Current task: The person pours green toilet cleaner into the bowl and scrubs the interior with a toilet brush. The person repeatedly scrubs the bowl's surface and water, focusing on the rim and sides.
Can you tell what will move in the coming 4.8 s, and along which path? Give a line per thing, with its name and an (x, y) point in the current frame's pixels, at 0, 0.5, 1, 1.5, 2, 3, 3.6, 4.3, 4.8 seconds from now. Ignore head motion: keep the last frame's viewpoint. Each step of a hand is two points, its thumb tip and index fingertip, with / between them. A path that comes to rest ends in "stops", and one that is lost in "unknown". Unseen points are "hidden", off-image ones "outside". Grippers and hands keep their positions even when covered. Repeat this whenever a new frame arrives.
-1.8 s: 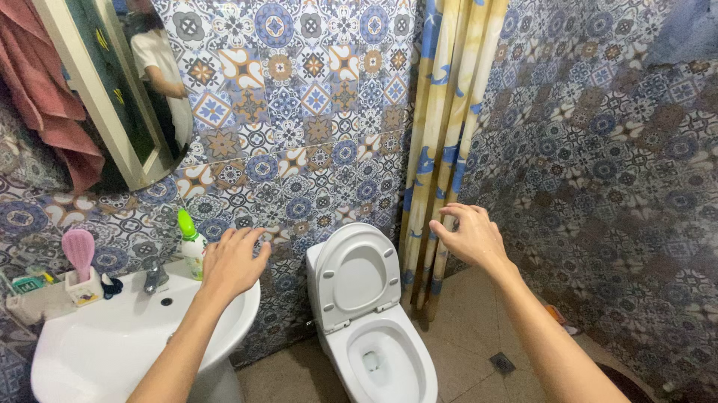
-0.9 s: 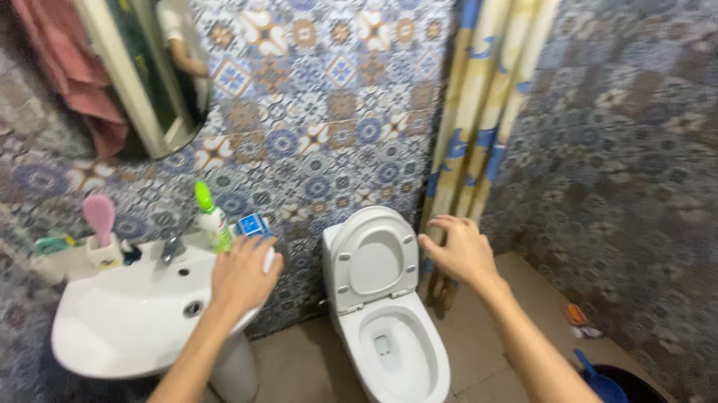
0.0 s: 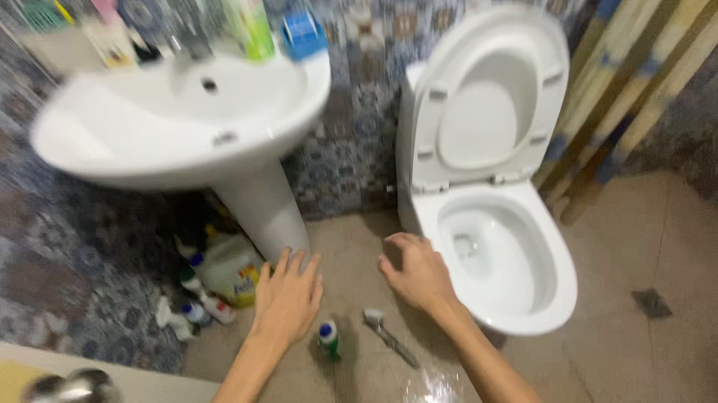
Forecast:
green toilet cleaner bottle with blue cap: (330, 341) (330, 341) (330, 341) (365, 386) (377, 395) hidden hidden hidden hidden
grey scrub brush with white bristles: (389, 338) (389, 338) outside (383, 387) outside hidden hidden hidden hidden
left hand: (317, 280)/(313, 254) (337, 308)/(331, 286) (320, 328)/(310, 314) (351, 341)/(323, 320) (361, 346)/(349, 320) (408, 358)/(398, 293) (473, 167)/(448, 101) outside outside
right hand: (381, 259)/(390, 241) (392, 304)/(400, 280) (393, 333)/(402, 312) (397, 342)/(401, 339) (392, 345)/(396, 344) (473, 288)/(485, 306) (684, 36)/(675, 79) outside outside

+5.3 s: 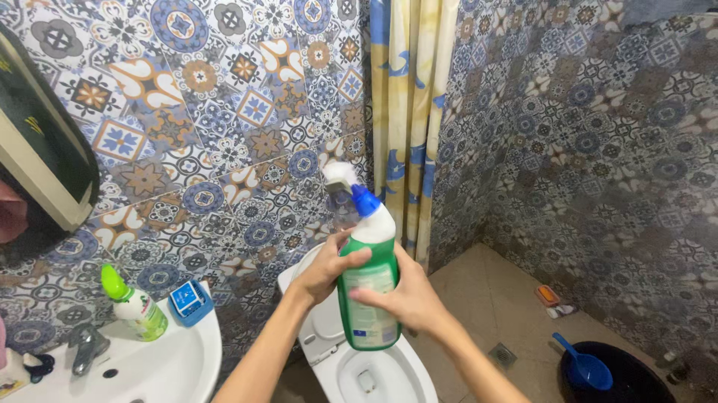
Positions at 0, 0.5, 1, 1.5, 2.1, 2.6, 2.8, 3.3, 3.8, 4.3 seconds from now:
green toilet cleaner bottle with blue cap: (370, 278) (375, 287) (387, 300) (388, 309) (408, 334) (415, 355) (409, 363) (395, 383) (392, 387) (390, 366)
grey scrub brush with white bristles: (344, 215) (331, 231) (304, 280) (278, 319) (301, 329) (334, 347) (334, 350) (326, 370) (329, 362) (337, 364)
left hand: (367, 256)/(374, 231) (345, 224)/(363, 223) (321, 272)/(287, 230) (296, 303)/(279, 272) (317, 316)/(301, 291) (346, 334)/(332, 312) (344, 348)/(333, 329) (335, 362)/(326, 342) (338, 359)/(332, 341) (344, 361)/(340, 343)
right hand: (355, 295)/(366, 247) (359, 294)/(376, 252) (368, 309)/(387, 261) (370, 313)/(390, 275) (392, 333)/(408, 308) (400, 355)/(412, 329) (397, 362)/(407, 333) (383, 382)/(399, 354) (380, 385)/(395, 363) (382, 365)/(391, 346)

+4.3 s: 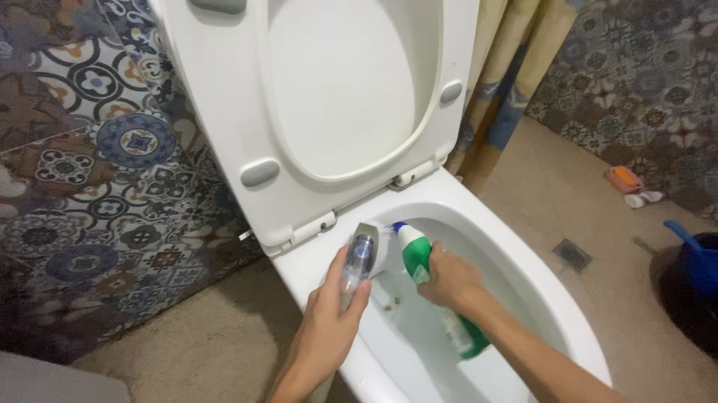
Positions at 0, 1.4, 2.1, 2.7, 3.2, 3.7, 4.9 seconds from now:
green toilet cleaner bottle with blue cap: (440, 291) (485, 280) (511, 322) (536, 366) (553, 379) (535, 373) (432, 320)
grey scrub brush with white bristles: (348, 289) (360, 282) (369, 283) (374, 279) (380, 282) (377, 273) (350, 256)
left hand: (368, 280)/(351, 243) (373, 284)/(354, 248) (382, 283)/(370, 248) (390, 279)/(377, 241) (394, 284)/(382, 248) (386, 277)/(378, 240) (369, 255)/(362, 214)
right hand: (424, 289)/(439, 255) (466, 266)/(467, 256) (489, 306)/(492, 292) (509, 353)/(509, 336) (519, 382)/(509, 357) (526, 393)/(506, 360) (428, 336)/(409, 318)

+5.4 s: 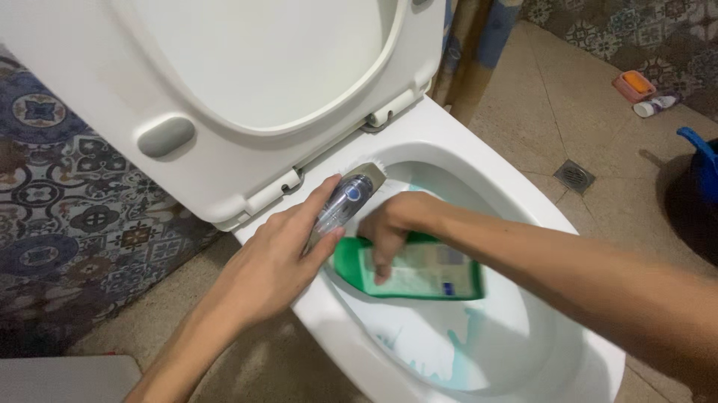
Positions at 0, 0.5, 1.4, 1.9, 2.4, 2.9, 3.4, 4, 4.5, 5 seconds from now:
green toilet cleaner bottle with blue cap: (406, 268) (464, 311) (435, 245) (447, 247) (462, 238) (412, 155) (55, 243) (205, 314) (243, 327) (246, 340)
grey scrub brush with white bristles: (322, 231) (322, 235) (320, 229) (321, 227) (299, 210) (107, 157) outside outside outside (129, 360)
left hand: (346, 232)/(337, 172) (344, 239)/(336, 180) (339, 233)/(335, 173) (337, 228)/(332, 170) (320, 210)/(305, 141) (145, 138)/(66, 7) unknown
right hand: (385, 287)/(375, 264) (450, 331)/(437, 300) (410, 239)/(427, 208) (425, 236)/(455, 225) (440, 246)/(458, 203) (376, 173)/(417, 89) outside/(46, 138) (192, 336)/(203, 294) (239, 351)/(242, 321) (243, 368)/(247, 309)

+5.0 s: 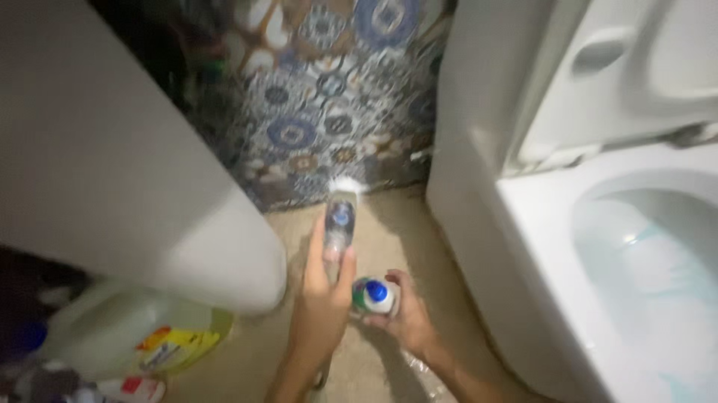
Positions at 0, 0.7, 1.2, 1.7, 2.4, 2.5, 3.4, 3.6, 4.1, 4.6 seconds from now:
green toilet cleaner bottle with blue cap: (371, 297) (349, 317) stops
grey scrub brush with white bristles: (333, 255) (514, 192) outside (678, 310) (679, 291) (662, 292) (636, 302) (651, 343) (657, 329) (659, 358)
left hand: (349, 253)/(322, 217) (532, 199)/(434, 136) (659, 398)/(680, 361) (600, 392)/(601, 369) (571, 384)/(603, 371) (557, 380)/(598, 362) (511, 298)/(463, 232) (517, 298)/(465, 235) (517, 299)/(467, 234) (520, 295)/(470, 230)
right hand: (367, 318)/(388, 270) (590, 255)/(545, 210) outside (684, 306)/(688, 312) (669, 289)/(667, 268) (664, 293)/(659, 272) (639, 303)/(649, 308) (646, 347)/(653, 366) (655, 314)/(654, 341) (657, 338)/(655, 371)

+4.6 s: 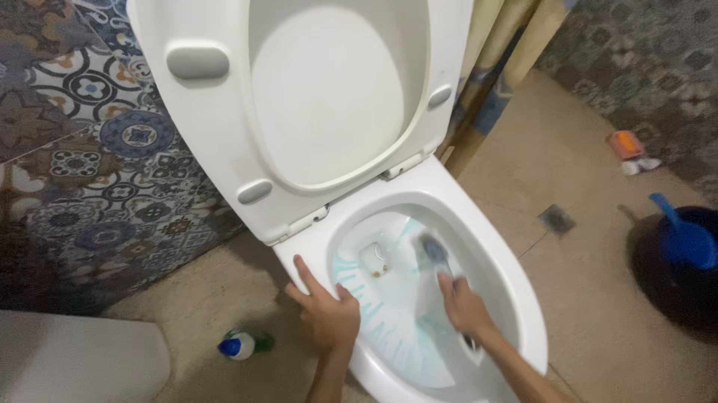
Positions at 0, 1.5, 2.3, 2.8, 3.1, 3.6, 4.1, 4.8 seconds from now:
grey scrub brush with white bristles: (448, 283) (490, 363) (432, 357) (419, 339) (377, 305) (413, 334) (444, 364) (437, 348)
right hand: (441, 273)/(452, 290) (471, 354)/(504, 381) (419, 345)/(447, 375) (413, 320)/(428, 350) (368, 283)/(380, 313) (407, 316)/(432, 355) (428, 343)/(461, 378) (425, 328)/(449, 366)

